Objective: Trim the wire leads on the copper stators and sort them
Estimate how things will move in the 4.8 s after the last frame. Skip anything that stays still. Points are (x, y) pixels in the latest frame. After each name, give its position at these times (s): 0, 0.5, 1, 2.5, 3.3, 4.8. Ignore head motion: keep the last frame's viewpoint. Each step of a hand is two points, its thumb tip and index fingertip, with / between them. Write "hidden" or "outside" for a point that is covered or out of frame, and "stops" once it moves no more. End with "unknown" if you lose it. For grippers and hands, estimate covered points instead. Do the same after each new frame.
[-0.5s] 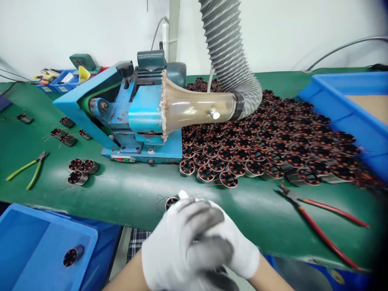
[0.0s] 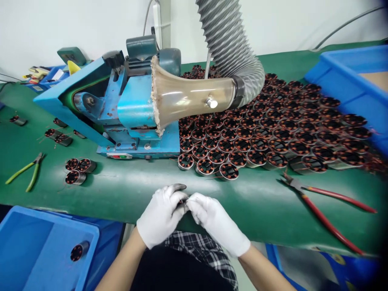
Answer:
copper-wound stator: (181, 203) (183, 201) (176, 207) (171, 224) (152, 203) (149, 212)
left hand: (184, 206)/(190, 198) (184, 206)/(189, 204) (182, 217)/(179, 191) (177, 230)/(184, 217) (159, 213)/(154, 192) (156, 222)/(155, 198)
right hand: (189, 201)/(194, 216) (197, 206)/(189, 204) (201, 204)/(186, 202) (193, 205)/(198, 227) (212, 188)/(199, 190) (168, 203)/(156, 202)

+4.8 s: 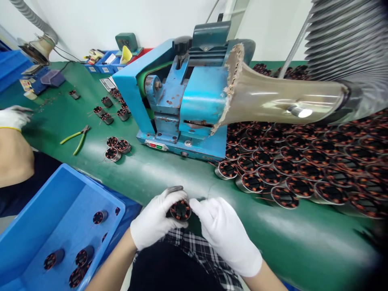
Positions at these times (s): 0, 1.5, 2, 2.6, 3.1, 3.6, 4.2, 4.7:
copper-wound stator: (180, 209) (172, 192) (184, 200) (182, 200) (181, 199) (182, 200) (181, 200) (180, 203)
left hand: (184, 222)/(188, 197) (181, 206)/(171, 179) (183, 212)/(183, 176) (188, 216)/(183, 178) (189, 214)/(187, 192) (188, 214)/(189, 195) (187, 214)/(181, 202) (184, 217)/(183, 194)

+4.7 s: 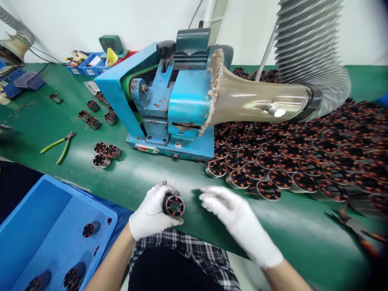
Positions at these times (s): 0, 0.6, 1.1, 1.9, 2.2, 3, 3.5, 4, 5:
copper-wound stator: (174, 206) (178, 215) (187, 227) (185, 223) (184, 208) (176, 207) (176, 210) stops
left hand: (179, 220)/(175, 196) (181, 230)/(187, 206) (175, 221)/(193, 209) (183, 225)/(193, 209) (180, 217)/(179, 202) (179, 220)/(178, 187) (180, 225)/(179, 197) (183, 223)/(181, 196) (184, 223)/(183, 198)
right hand: (203, 195)/(198, 189) (199, 213)/(194, 224) (209, 216)/(205, 231) (208, 216)/(206, 233) (202, 212)/(201, 225) (200, 221)/(192, 199) (198, 205)/(207, 220) (195, 218)/(191, 221) (199, 210)/(193, 220)

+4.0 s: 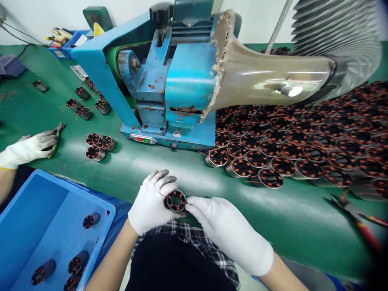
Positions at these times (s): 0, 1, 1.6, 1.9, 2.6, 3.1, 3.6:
copper-wound stator: (175, 200) (177, 201) (178, 205) (187, 218) (182, 201) (177, 198) (182, 199)
left hand: (182, 213)/(180, 186) (184, 213)/(183, 189) (173, 214)/(185, 208) (174, 216)/(187, 197) (178, 213)/(180, 206) (181, 205)/(184, 190) (206, 259)/(183, 204)
right hand: (195, 209)/(190, 211) (199, 201)/(193, 210) (207, 205)/(198, 216) (206, 210)/(211, 232) (204, 207)/(203, 224) (208, 200)/(204, 208) (192, 214)/(183, 190)

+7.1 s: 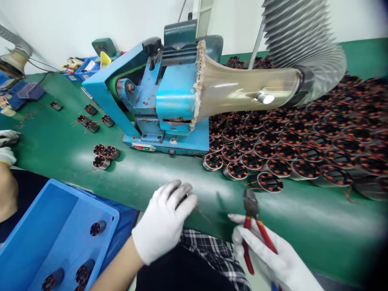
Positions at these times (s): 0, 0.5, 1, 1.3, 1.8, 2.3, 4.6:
red-handled cutting pliers: hidden hidden (219, 231) (238, 235) (384, 263) hidden hidden
copper-wound stator: (101, 162) (101, 162) (101, 162) (101, 162) (101, 162) hidden (171, 184)
left hand: (183, 214)/(197, 202) (196, 208)/(197, 208) (195, 209)/(200, 208) (194, 208)/(199, 206) (196, 209)/(197, 204) (187, 209)/(186, 204) (179, 189)/(176, 185)

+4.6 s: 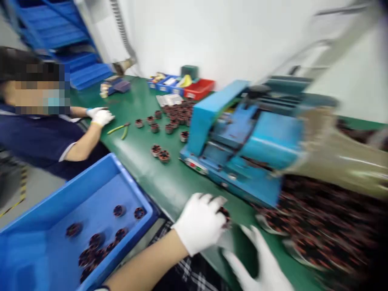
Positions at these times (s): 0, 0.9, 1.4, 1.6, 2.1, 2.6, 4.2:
copper-wound stator: (223, 217) (231, 235) (228, 236) (229, 235) (227, 233) (230, 233) hidden
left hand: (231, 229)/(226, 221) (222, 253)/(224, 210) (223, 250)/(229, 209) (224, 247)/(227, 212) (225, 249)/(228, 216) (231, 251)/(231, 215) outside/(282, 238)

